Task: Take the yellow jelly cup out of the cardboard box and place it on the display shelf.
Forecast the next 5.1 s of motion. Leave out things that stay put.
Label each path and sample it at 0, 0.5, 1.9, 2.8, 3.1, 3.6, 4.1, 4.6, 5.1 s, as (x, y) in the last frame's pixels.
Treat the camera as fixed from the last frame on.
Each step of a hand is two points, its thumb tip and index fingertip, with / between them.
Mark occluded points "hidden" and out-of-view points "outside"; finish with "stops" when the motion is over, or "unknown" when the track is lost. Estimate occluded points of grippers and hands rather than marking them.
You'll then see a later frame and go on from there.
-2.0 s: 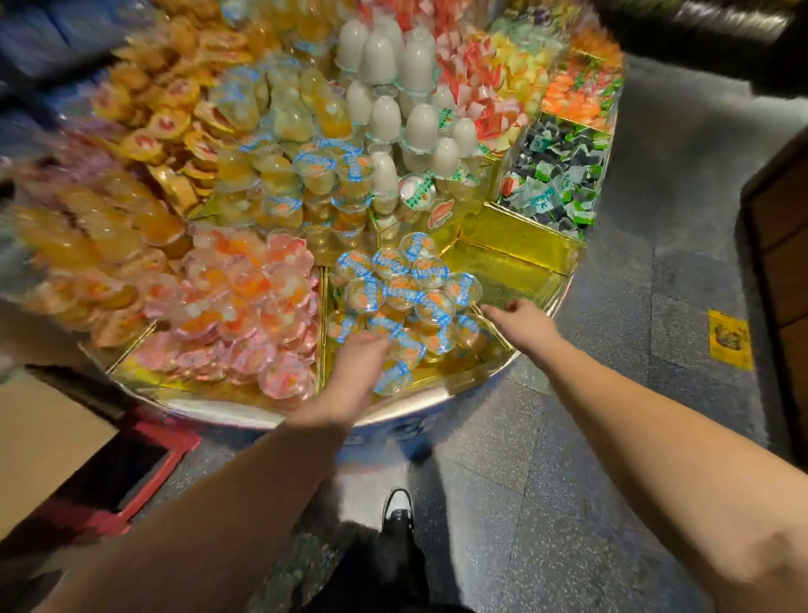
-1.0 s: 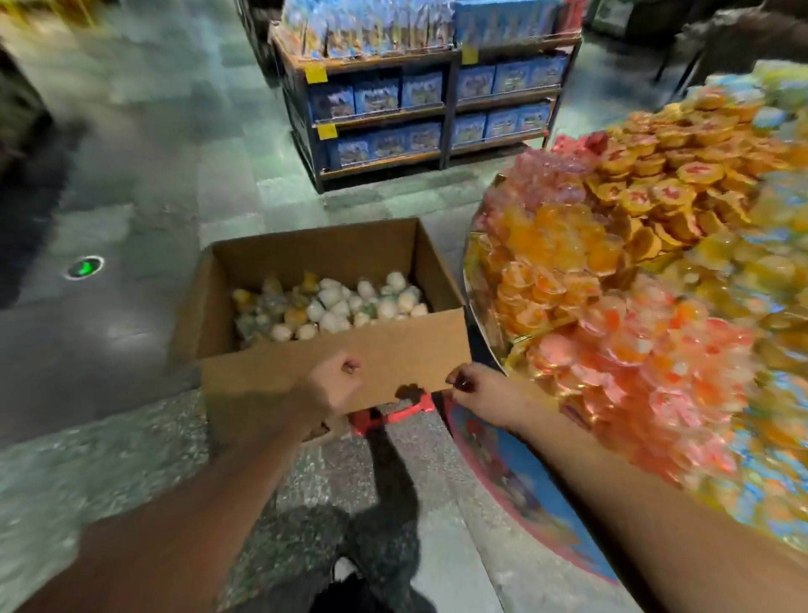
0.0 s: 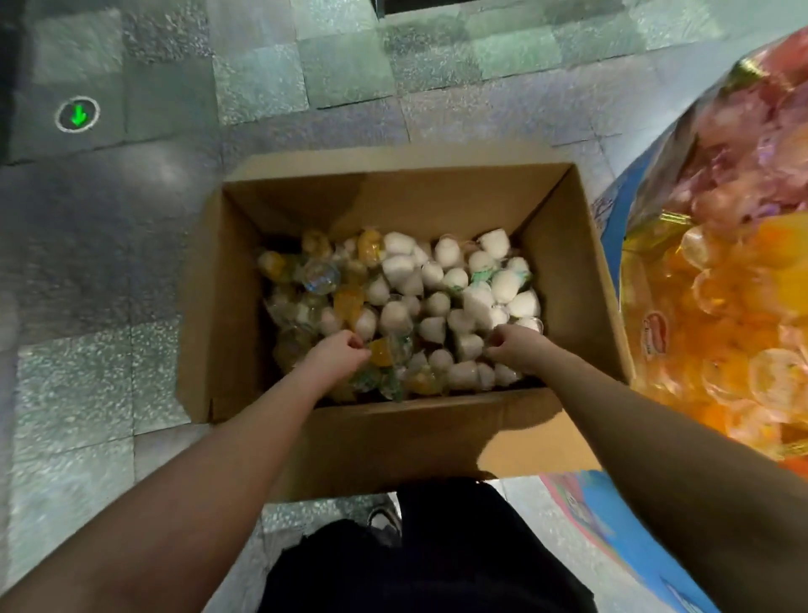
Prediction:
yellow jelly cup with blue-printed lid: hidden (398, 342) outside outside outside outside outside outside outside
yellow jelly cup with blue-printed lid: hidden (425, 370) outside outside outside outside outside outside outside
left hand: (370, 350)/(363, 344) (405, 347)/(387, 335) outside/(582, 589) outside outside outside outside outside outside
right hand: (483, 351)/(491, 344) (415, 382)/(429, 358) outside outside outside outside outside outside outside

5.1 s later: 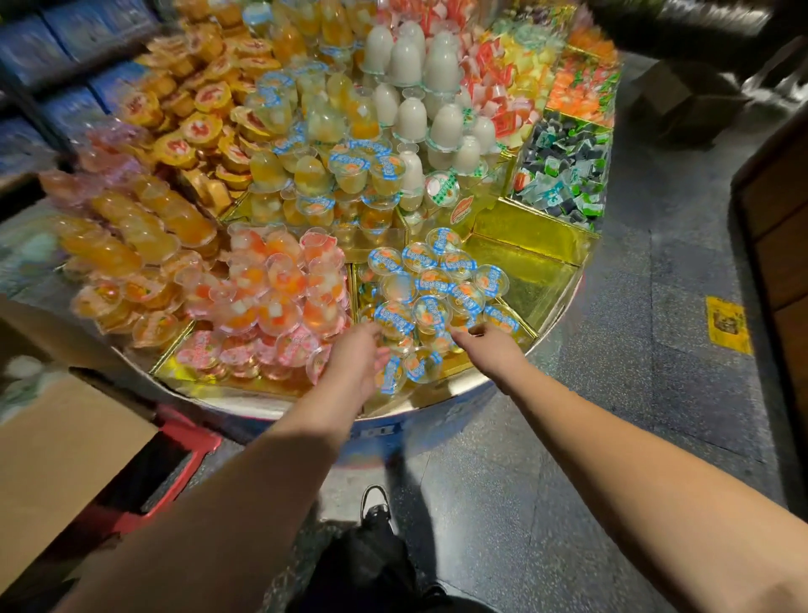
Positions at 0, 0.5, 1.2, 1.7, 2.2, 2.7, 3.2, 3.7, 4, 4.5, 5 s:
yellow jelly cup with blue-printed lid: outside outside outside outside outside outside outside outside (2, 487) (413, 456) (475, 378)
yellow jelly cup with blue-printed lid: outside outside outside outside outside outside outside outside (78, 489) (479, 473) (545, 381)
left hand: (382, 330)/(380, 325) (81, 378)/(90, 366) outside outside outside outside outside outside outside (407, 459)/(412, 441) (479, 382)/(469, 377)
right hand: (451, 328)/(467, 333) (200, 398)/(214, 385) outside outside outside outside outside outside (98, 483)/(105, 458) (480, 473)/(465, 456) (539, 384)/(536, 390)

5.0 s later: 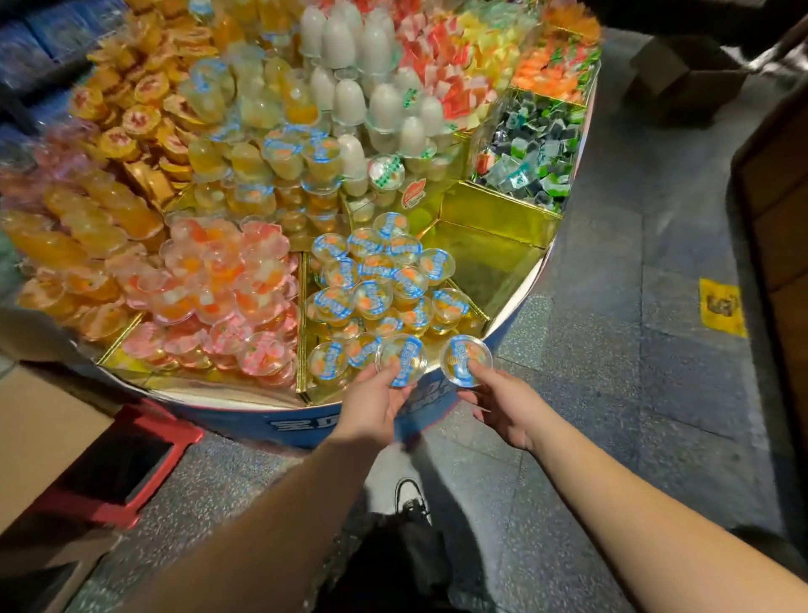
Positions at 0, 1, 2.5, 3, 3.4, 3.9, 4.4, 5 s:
yellow jelly cup with blue-printed lid: (400, 360) (407, 337) (408, 344) (411, 331) stops
yellow jelly cup with blue-printed lid: (466, 361) (444, 319) (440, 327) stops
left hand: (402, 364)/(398, 360) (403, 331)/(403, 337) (405, 338)/(411, 357) (408, 368)/(408, 379) (278, 438)/(278, 451) outside outside outside
right hand: (464, 365)/(463, 371) (446, 317)/(446, 330) (444, 333)/(448, 342) (454, 342)/(466, 360) (381, 369)/(394, 379) outside outside outside

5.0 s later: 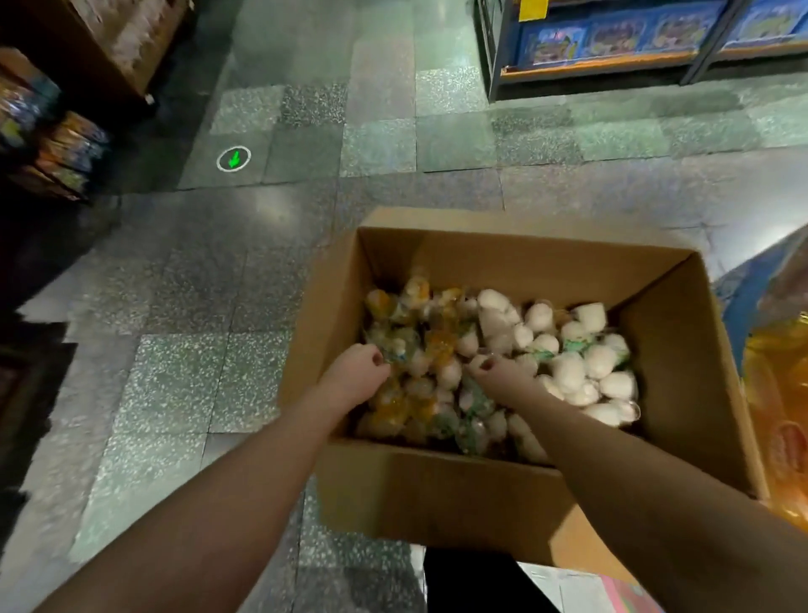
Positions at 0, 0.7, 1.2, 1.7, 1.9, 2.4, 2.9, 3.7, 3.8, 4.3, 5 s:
pale yellow jelly cup: (401, 344) (406, 336) (399, 394) outside outside hidden outside outside outside outside outside
orange-yellow jelly cup: (439, 346) (439, 348) (487, 396) outside outside hidden hidden outside outside outside outside
left hand: (389, 362)/(381, 366) (415, 351)/(409, 334) (408, 409)/(393, 370) outside outside unknown
right hand: (467, 366)/(482, 382) (425, 347)/(455, 351) (474, 407)/(508, 383) outside outside unknown

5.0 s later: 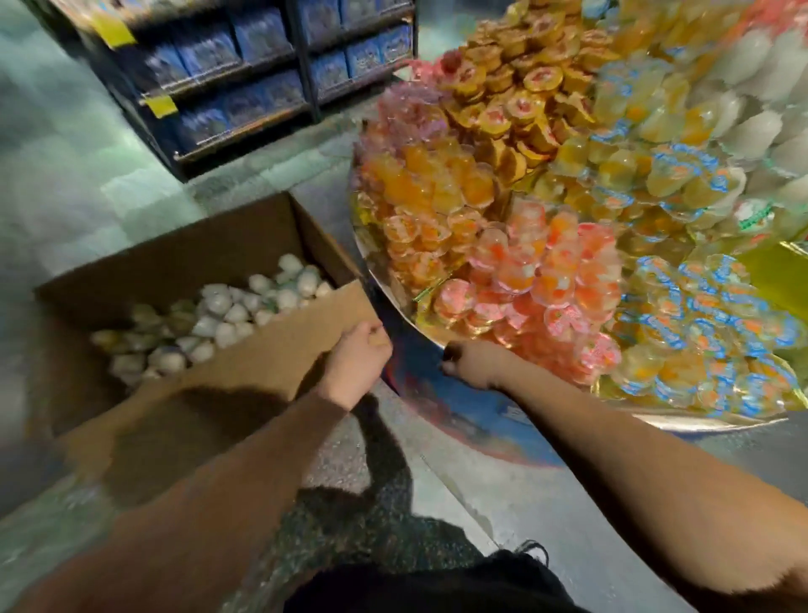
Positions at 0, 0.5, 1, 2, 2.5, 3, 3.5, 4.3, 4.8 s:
yellow jelly cup: hidden hidden (134, 388) (142, 357) (209, 281) (454, 251) (702, 259) (744, 249) (738, 260)
yellow jelly cup: hidden hidden (163, 370) (187, 343) (260, 287) (508, 280) (759, 307) (773, 257) (760, 255)
left hand: (388, 348)/(381, 330) (120, 364)/(115, 369) (114, 375)/(118, 382) (159, 360)/(150, 372) (228, 290)/(209, 280) (460, 266)/(443, 231) (688, 274)/(676, 239) (719, 270)/(727, 243) (715, 276)/(724, 250)
right hand: (441, 364)/(448, 360) (223, 337)/(239, 336) (199, 345)/(208, 347) (190, 357)/(214, 344) (269, 306)/(289, 290) (501, 297)/(531, 271) (742, 326)/(774, 308) (767, 267)/(794, 253) (744, 265)/(768, 247)

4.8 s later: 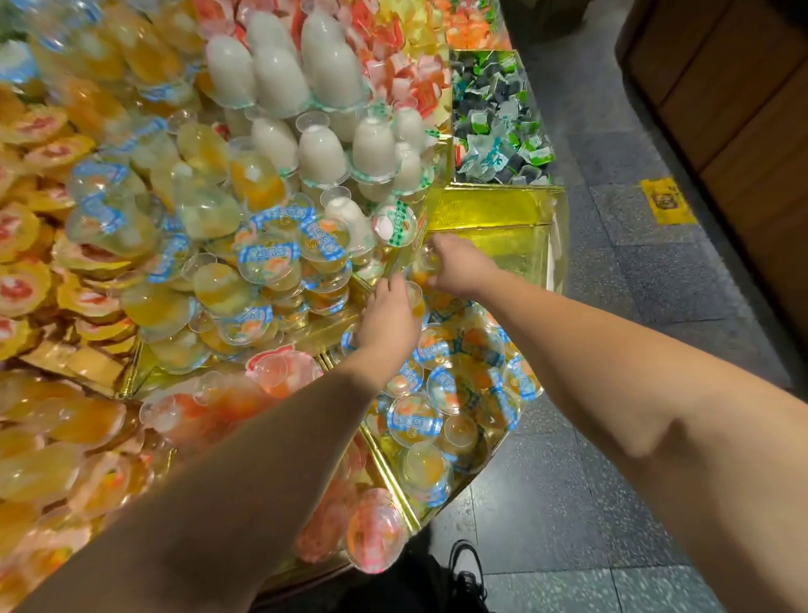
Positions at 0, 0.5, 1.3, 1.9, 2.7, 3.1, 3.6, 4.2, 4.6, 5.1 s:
yellow jelly cup: hidden hidden hidden hidden outside outside outside outside (284, 589) (348, 420)
yellow jelly cup: outside outside outside outside outside outside outside outside (426, 543) (498, 408)
left hand: (411, 316)/(398, 281) (401, 319)/(381, 281) outside outside outside outside outside outside (264, 597)/(288, 562) (364, 426)/(361, 423)
right hand: (424, 280)/(429, 242) (443, 280)/(443, 241) (173, 570)/(184, 539) outside outside outside outside outside (396, 591)/(421, 508) (498, 439)/(510, 384)

